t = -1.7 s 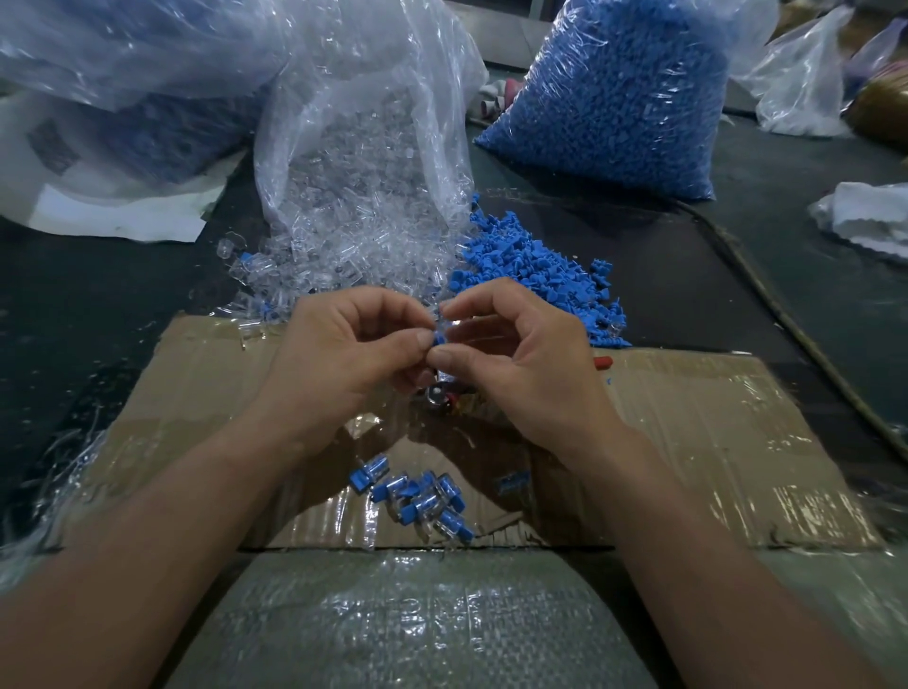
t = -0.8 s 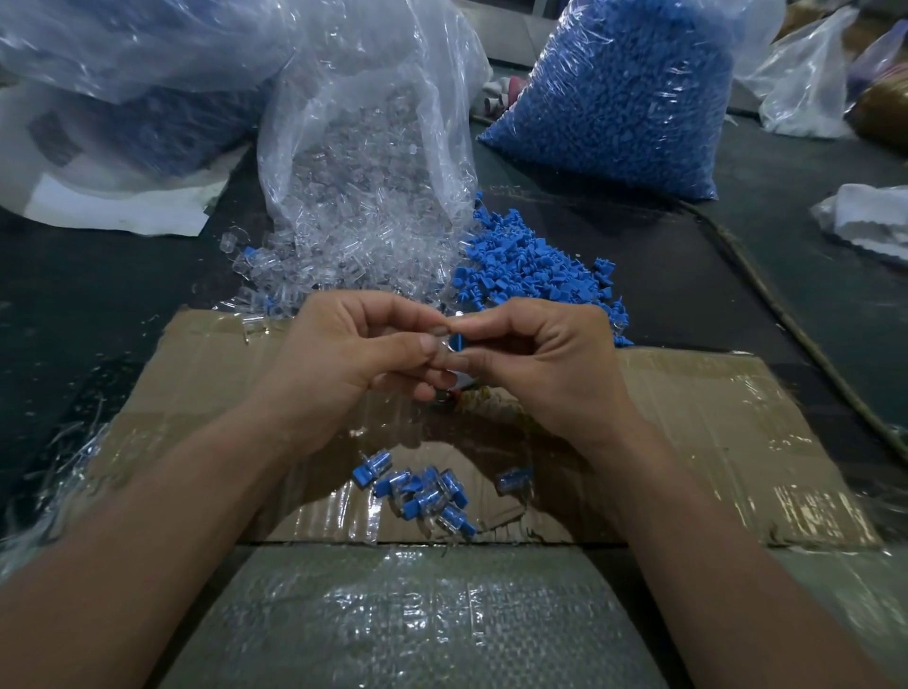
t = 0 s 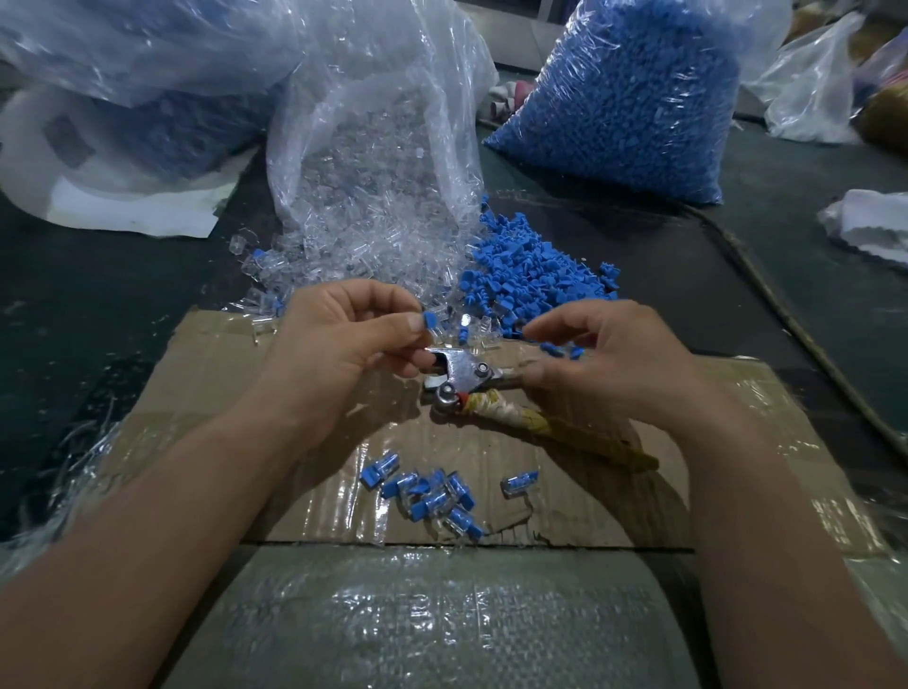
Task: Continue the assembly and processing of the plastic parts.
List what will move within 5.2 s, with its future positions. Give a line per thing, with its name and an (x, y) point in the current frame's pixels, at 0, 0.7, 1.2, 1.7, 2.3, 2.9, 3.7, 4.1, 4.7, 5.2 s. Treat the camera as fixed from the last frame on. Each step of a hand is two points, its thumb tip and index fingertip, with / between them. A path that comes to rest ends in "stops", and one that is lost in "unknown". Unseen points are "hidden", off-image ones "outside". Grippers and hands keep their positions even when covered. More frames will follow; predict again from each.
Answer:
metal pliers with yellow wrapped and red handles: (514, 402) (512, 373) (507, 332) (500, 342) (498, 346) (516, 367) (515, 384) (521, 389) stops
blue and clear plastic part: (428, 321) (420, 313) (423, 308) (424, 306) (422, 309) (452, 362) (436, 473) stops
left hand: (424, 331)/(428, 323) (412, 325)/(415, 311) (417, 316)/(421, 308) (418, 313)/(425, 303) (411, 314)/(417, 307) (439, 365)/(449, 357) (367, 313)/(357, 288) (371, 307)/(368, 315) (416, 330)/(423, 318) (420, 330)/(431, 318)
right hand: (512, 374)/(510, 327) (511, 379)/(511, 369) (508, 361)/(513, 331) (487, 368)/(500, 345) (489, 369)/(497, 363) (488, 410)/(502, 352) (488, 411)/(497, 343) (533, 317)/(544, 323) (531, 333)/(540, 331) (554, 313)/(540, 304)

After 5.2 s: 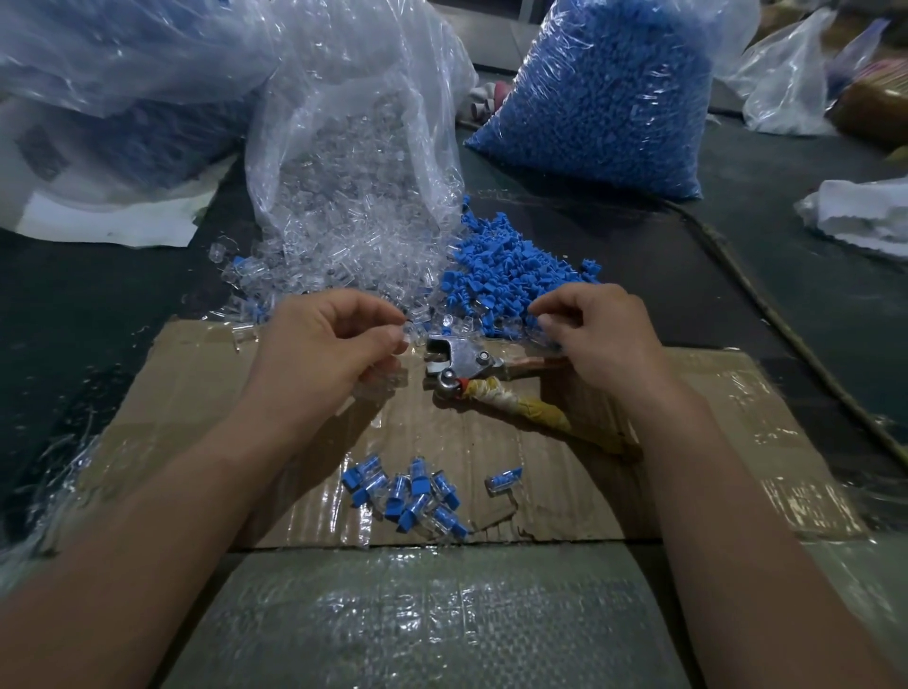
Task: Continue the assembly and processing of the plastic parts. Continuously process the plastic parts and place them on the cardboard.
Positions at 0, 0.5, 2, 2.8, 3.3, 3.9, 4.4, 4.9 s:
metal pliers with yellow wrapped and red handles: (508, 389) (508, 389) (508, 389) (501, 385) (501, 373) (492, 331) (485, 339) (483, 344)
blue and clear plastic part: (406, 334) (426, 338) (434, 348) (414, 331) (406, 327) (399, 306) stops
left hand: (400, 332)/(409, 320) (422, 339)/(424, 329) (427, 364)/(432, 350) (406, 343)/(413, 333) (397, 340)/(399, 330) (396, 313)/(392, 304) stops
right hand: (535, 311)/(521, 303) (434, 334)/(425, 329) (425, 355)/(419, 325) (507, 390)/(506, 338) (514, 396)/(508, 369) (489, 363)/(491, 329) (473, 374)/(480, 343) (478, 371)/(481, 361)

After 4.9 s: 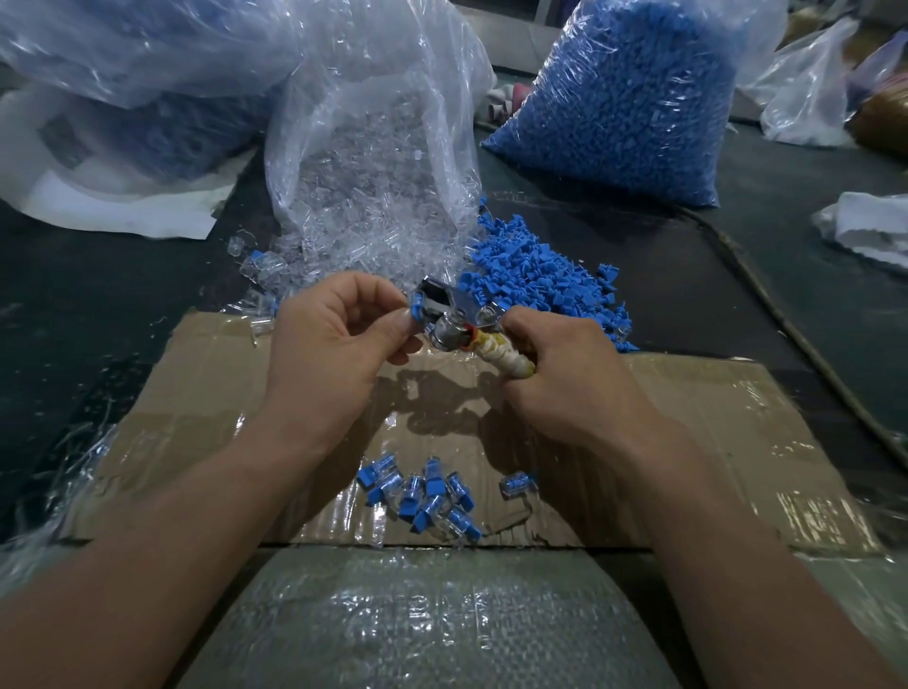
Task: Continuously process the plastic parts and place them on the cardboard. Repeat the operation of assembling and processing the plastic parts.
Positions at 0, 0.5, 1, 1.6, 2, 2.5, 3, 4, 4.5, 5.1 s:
metal pliers with yellow wrapped and red handles: (499, 347) (497, 343) (512, 377) (509, 391) (510, 394) stops
blue and clear plastic part: (418, 308) (417, 305) (469, 393) (496, 472) stops
blue and clear plastic part: hidden hidden hidden hidden hidden hidden (403, 329) (419, 328) (425, 325) (441, 329)
left hand: (412, 318)/(415, 309) (411, 315)/(414, 308) (466, 408)/(465, 398) (454, 365)/(457, 369) (399, 331)/(401, 308) (404, 328)/(403, 333) (400, 318)/(405, 329) (418, 333)/(416, 322) (421, 326)/(420, 317) (438, 339)/(438, 325)
right hand: (494, 373)/(498, 364) (486, 370)/(488, 352) (486, 422)/(499, 368) (488, 438)/(492, 344) (487, 439)/(494, 358) (490, 433)/(496, 355) (577, 301)/(582, 309) (556, 303)/(552, 304) (458, 325)/(462, 322) (431, 347)/(427, 306)

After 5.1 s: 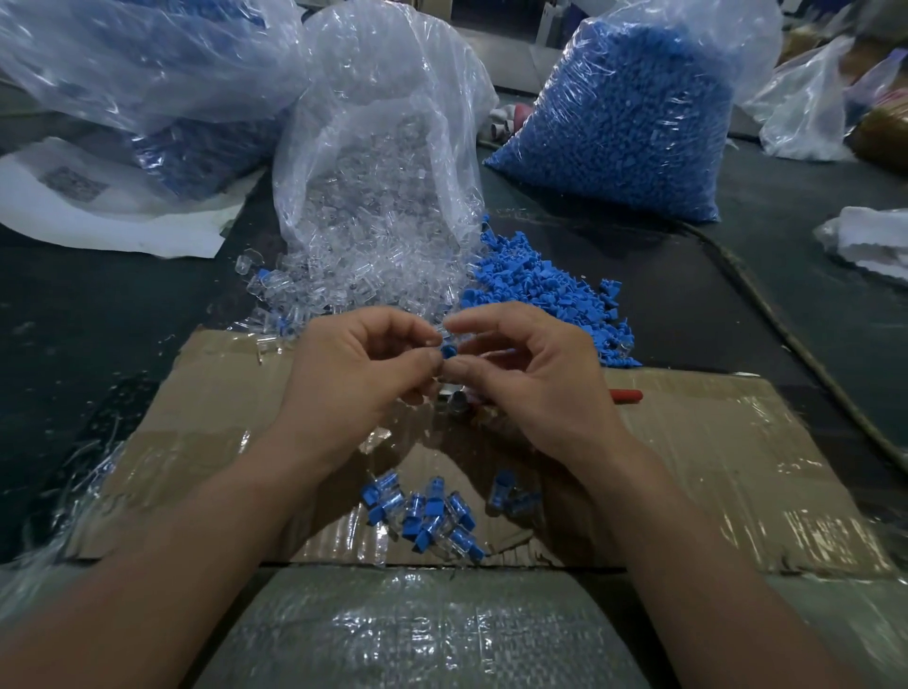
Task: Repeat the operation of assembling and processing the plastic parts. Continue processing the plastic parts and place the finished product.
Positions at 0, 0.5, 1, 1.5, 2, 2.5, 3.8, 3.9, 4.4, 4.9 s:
metal pliers with yellow wrapped and red handles: (514, 418) (514, 418) (514, 418) (514, 418) (514, 418) (515, 409) (502, 360) (500, 361) (497, 364) (511, 361)
blue and clear plastic part: (445, 348) (458, 363) (453, 362) (455, 368) (443, 354) (426, 338) (423, 327) stops
left hand: (442, 357)/(442, 344) (447, 373)/(459, 360) (450, 374)/(448, 365) (454, 380)/(455, 372) (440, 367)/(446, 356) (420, 356)/(422, 345) (419, 338)/(423, 328) stops
right hand: (435, 366)/(432, 326) (449, 381)/(449, 322) (444, 380)/(439, 333) (449, 378)/(444, 348) (488, 379)/(498, 330) (524, 447)/(511, 392) (485, 393)/(497, 364) (485, 393)/(495, 372) (477, 393)/(485, 374) (500, 392)/(490, 355)

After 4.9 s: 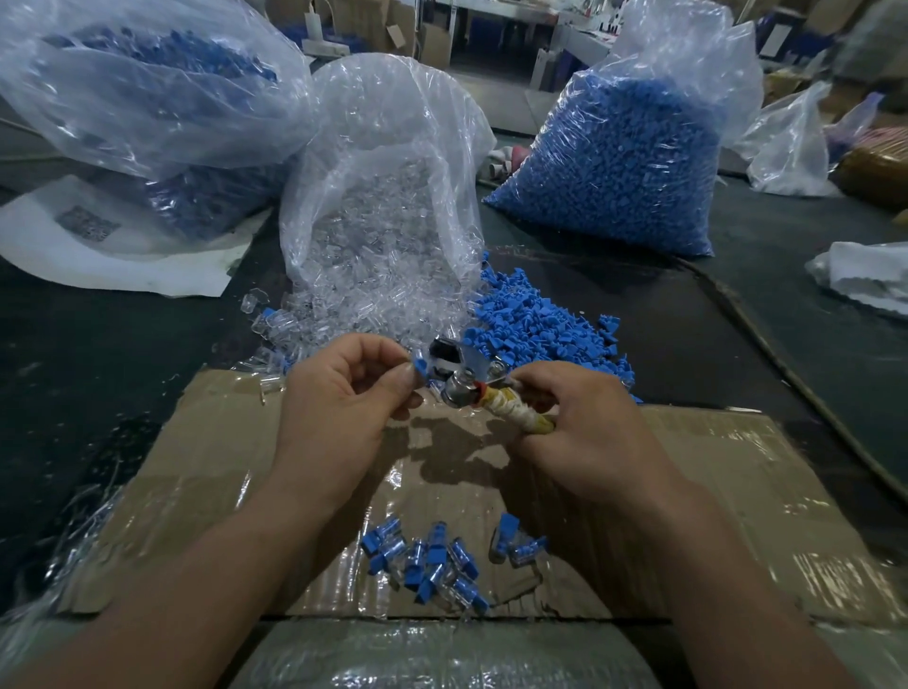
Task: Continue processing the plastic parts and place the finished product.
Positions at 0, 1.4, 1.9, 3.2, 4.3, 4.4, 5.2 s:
metal pliers with yellow wrapped and red handles: (511, 401) (514, 441) (516, 444) (516, 449) (526, 454) stops
blue and clear plastic part: (420, 365) (441, 495) stops
left hand: (414, 373)/(417, 368) (467, 487)/(456, 494) (357, 358)/(349, 315) (393, 378)/(399, 336) (397, 385)/(412, 351) (400, 383)/(410, 361) (410, 381)/(420, 383)
right hand: (500, 431)/(490, 393) (496, 497)/(494, 397) (495, 483)/(496, 395) (493, 450)/(499, 406) (571, 358)/(569, 358) (580, 361)/(579, 361) (561, 368)/(556, 358)

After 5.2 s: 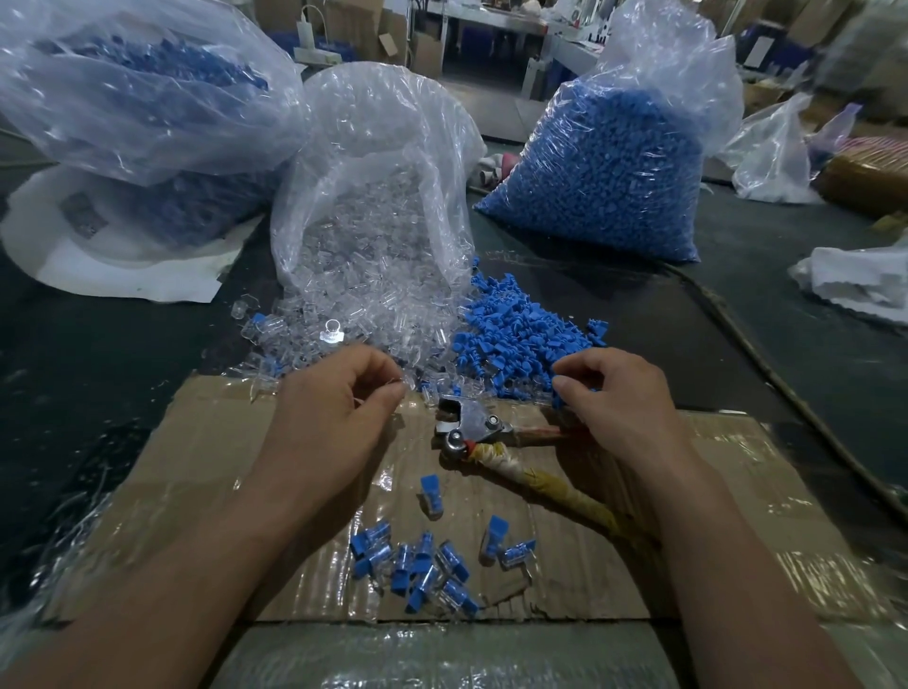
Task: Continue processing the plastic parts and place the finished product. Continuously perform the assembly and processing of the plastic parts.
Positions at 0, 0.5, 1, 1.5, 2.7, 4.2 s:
clear plastic shell: (402, 384) (407, 385) (411, 387) (411, 388) (413, 389) (421, 393)
left hand: (402, 386)/(412, 388) (409, 385)/(413, 388) (413, 388)/(422, 389) stops
right hand: (552, 372)/(547, 362) (507, 377)/(501, 337) (507, 380)/(508, 369) (519, 375)/(511, 364) (501, 373)/(496, 350) (437, 396)/(443, 396)

